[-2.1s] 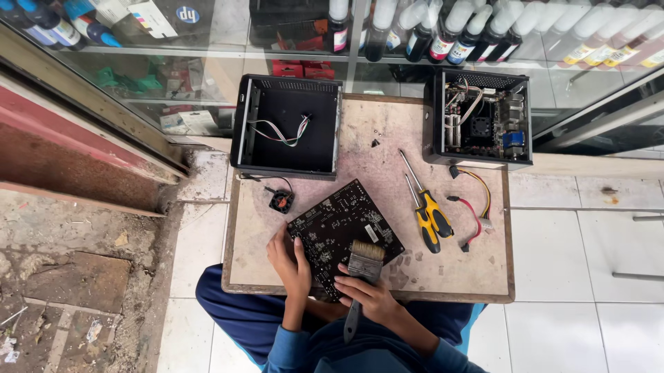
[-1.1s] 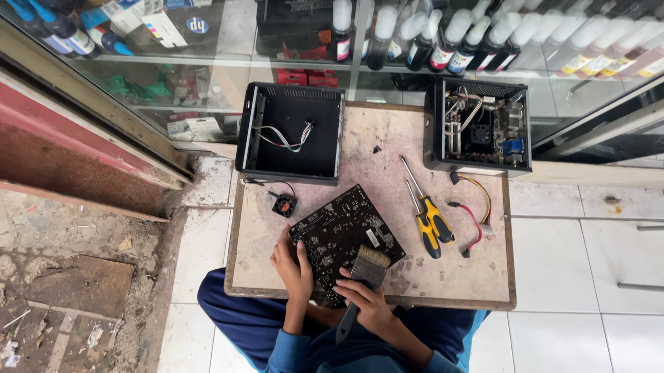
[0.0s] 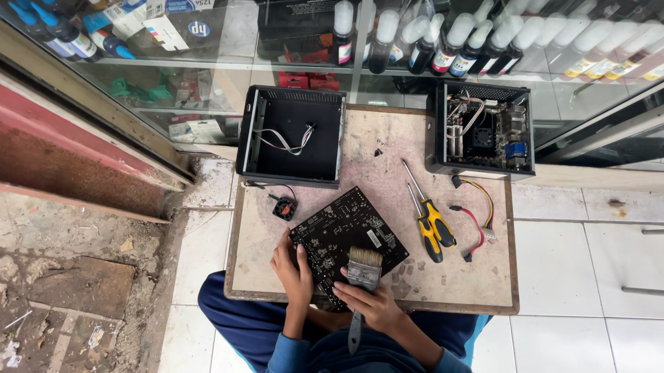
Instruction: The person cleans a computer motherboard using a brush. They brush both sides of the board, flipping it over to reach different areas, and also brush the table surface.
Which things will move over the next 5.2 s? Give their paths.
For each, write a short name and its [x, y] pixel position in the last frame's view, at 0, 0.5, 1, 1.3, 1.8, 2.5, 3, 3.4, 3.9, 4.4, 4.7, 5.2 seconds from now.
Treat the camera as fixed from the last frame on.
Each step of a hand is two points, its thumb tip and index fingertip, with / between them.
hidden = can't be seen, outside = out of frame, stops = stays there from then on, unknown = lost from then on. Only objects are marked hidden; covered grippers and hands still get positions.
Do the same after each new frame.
black computer motherboard: [348, 247] [347, 248] [335, 280] [315, 287] [132, 363] [158, 337] [172, 319] [228, 303] [289, 285] [296, 276] [302, 276] [302, 276]
dark-handled paintbrush: [361, 289] [363, 290] [409, 272] [408, 276] [281, 322] [243, 309] [280, 279] [384, 242] [419, 251] [404, 258] [402, 258] [397, 266]
left hand: [301, 254]/[290, 236] [292, 257]/[286, 237] [321, 278]/[307, 235] [288, 318]/[281, 291] outside/[173, 360] outside/[150, 356] outside/[163, 353] unknown
right hand: [350, 301]/[334, 295] [346, 302]/[336, 297] [390, 284]/[378, 273] [388, 275]/[368, 247] [265, 328]/[258, 326] [225, 322]/[219, 323] [286, 320]/[268, 297] [373, 251]/[366, 245] [411, 249]/[404, 246] [400, 256]/[391, 257] [398, 255]/[389, 255] [384, 265]/[381, 246]

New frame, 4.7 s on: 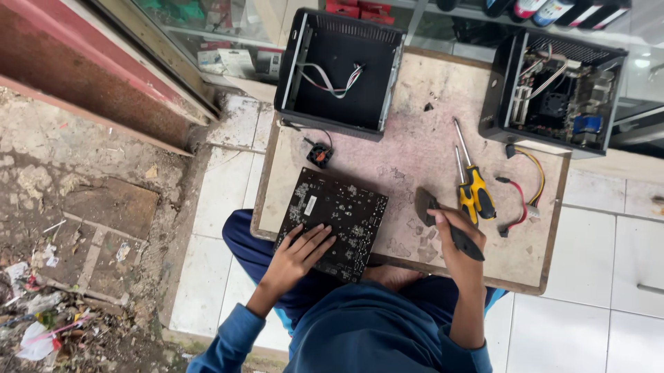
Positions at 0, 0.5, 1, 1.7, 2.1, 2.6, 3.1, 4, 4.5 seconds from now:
black computer motherboard: [333, 224] [332, 224] [339, 230] [341, 228] [346, 222] [347, 222] [346, 219] [203, 255] hidden
dark-handled paintbrush: [445, 221] [436, 228] [437, 230] [436, 231] [434, 233] [431, 237] [434, 233] [412, 230] [351, 231]
left hand: [324, 253]/[337, 241] [329, 258]/[351, 239] [340, 268]/[355, 255] [335, 262]/[358, 247] [333, 262]/[364, 246] [346, 255]/[372, 242] [347, 254]/[375, 237] [206, 309]/[175, 278] unknown
right hand: [441, 217]/[430, 215] [423, 225]/[421, 205] [423, 226]/[419, 207] [421, 227]/[418, 207] [419, 228]/[416, 210] [416, 232]/[413, 211] [420, 229]/[417, 209] [399, 236]/[401, 223] [335, 235]/[328, 215]

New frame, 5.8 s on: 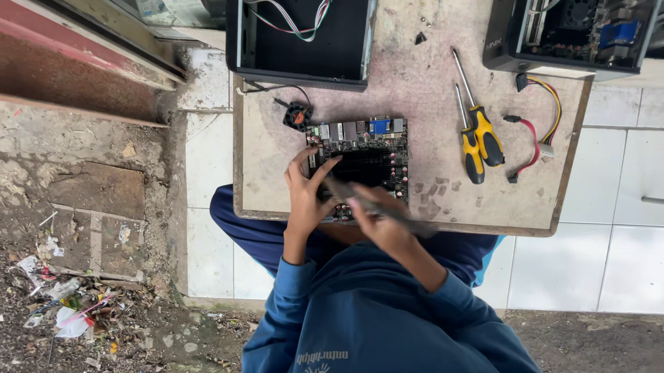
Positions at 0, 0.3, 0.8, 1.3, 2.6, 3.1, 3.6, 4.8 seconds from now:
black computer motherboard: [357, 168] [354, 170] [355, 169] [355, 171] [361, 171] [361, 170] [358, 168] [369, 159]
dark-handled paintbrush: [373, 205] [437, 204] [414, 189] [415, 179] [379, 144] [409, 151] [399, 178] [400, 232]
left hand: [348, 198]/[339, 165] [353, 199]/[339, 164] [351, 199]/[337, 164] [353, 200]/[338, 167] [355, 203]/[321, 154] [354, 200]/[331, 159] [354, 199]/[332, 161] [364, 199]/[345, 154]
right hand: [352, 205]/[352, 193] [404, 198]/[407, 186] [403, 184]/[403, 171] [391, 178]/[387, 165] [399, 165]/[399, 163] [406, 166]/[407, 155] [395, 185]/[397, 186] [386, 237]/[381, 231]

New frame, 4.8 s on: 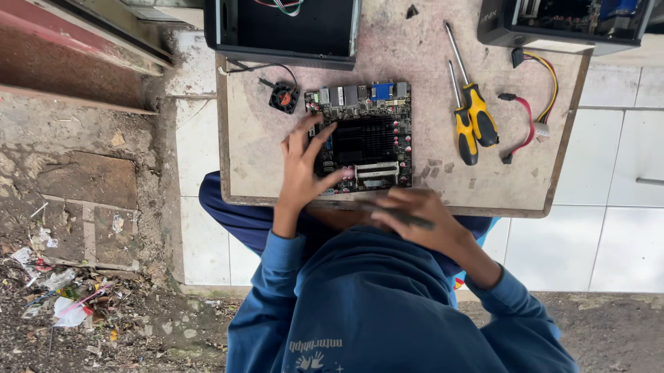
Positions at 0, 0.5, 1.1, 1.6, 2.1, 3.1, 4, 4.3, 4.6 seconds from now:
dark-handled paintbrush: [392, 212] [350, 213] [337, 158] [318, 133] [370, 156] [342, 186] [340, 186] [341, 175] [321, 201]
left hand: [356, 178]/[335, 132] [333, 197]/[326, 148] [331, 188]/[315, 141] [340, 203]/[283, 138] [337, 208]/[310, 145] [321, 193]/[312, 186] [323, 190]/[309, 185] [333, 197]/[315, 188] [328, 197]/[314, 187]
right hand: [378, 218]/[373, 212] [348, 210]/[332, 201] [322, 183]/[328, 183] [311, 152]/[317, 151] [350, 164]/[342, 152] [323, 180]/[322, 181] [321, 190]/[322, 191] [329, 196]/[329, 185] [311, 204]/[310, 196]

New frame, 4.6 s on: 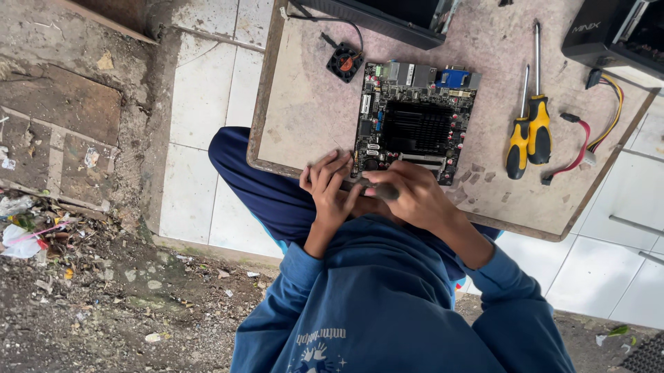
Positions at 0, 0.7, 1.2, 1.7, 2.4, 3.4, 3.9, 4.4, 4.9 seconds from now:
dark-handled paintbrush: [378, 190] [373, 206] [362, 188] [393, 177] [471, 162] [469, 170] [464, 172] stops
left hand: [365, 182]/[354, 170] [363, 179]/[355, 170] [362, 179]/[355, 169] [369, 178]/[355, 166] [380, 182]/[375, 163] [364, 175]/[367, 159] [365, 175]/[367, 162] [360, 168]/[364, 161] [366, 170]/[368, 123]
right hand: [364, 190]/[368, 181] [356, 200]/[363, 193] [368, 184]/[367, 180] [381, 181]/[394, 184] [453, 176]/[454, 178] [451, 183]/[453, 183] [446, 182]/[446, 181] stops

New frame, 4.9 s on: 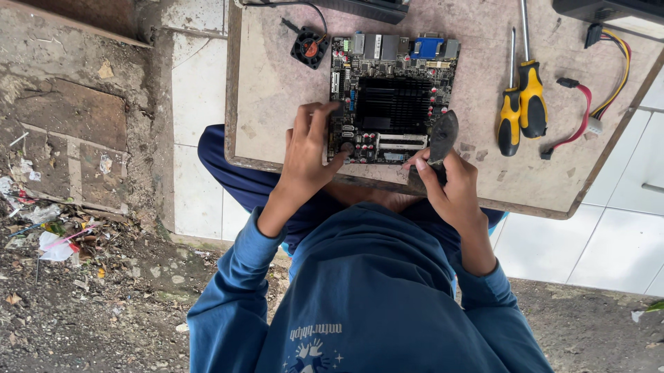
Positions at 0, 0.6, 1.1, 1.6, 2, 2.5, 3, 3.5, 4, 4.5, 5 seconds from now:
dark-handled paintbrush: [436, 151] [433, 150] [483, 150] [476, 153] [430, 162] [408, 134] [475, 164] [390, 157] [380, 192] [394, 195] [424, 194]
left hand: [343, 161]/[337, 112] [343, 158]/[341, 111] [351, 168]/[350, 152] [351, 164]/[349, 155] [362, 170]/[342, 134] [361, 172]/[343, 139] [356, 170]/[346, 152] [356, 167]/[346, 151] [352, 166]/[347, 149] [354, 169]/[348, 152] [364, 170]/[334, 127]
right hand: [417, 166]/[419, 166] [416, 165]/[416, 165] [465, 156]/[457, 156] [459, 159]/[453, 160] [398, 166]/[402, 160] [392, 160]/[393, 149] [467, 176]/[448, 174] [360, 164]/[352, 166] [351, 190]/[351, 169] [372, 198]/[356, 176] [430, 277]/[416, 249]

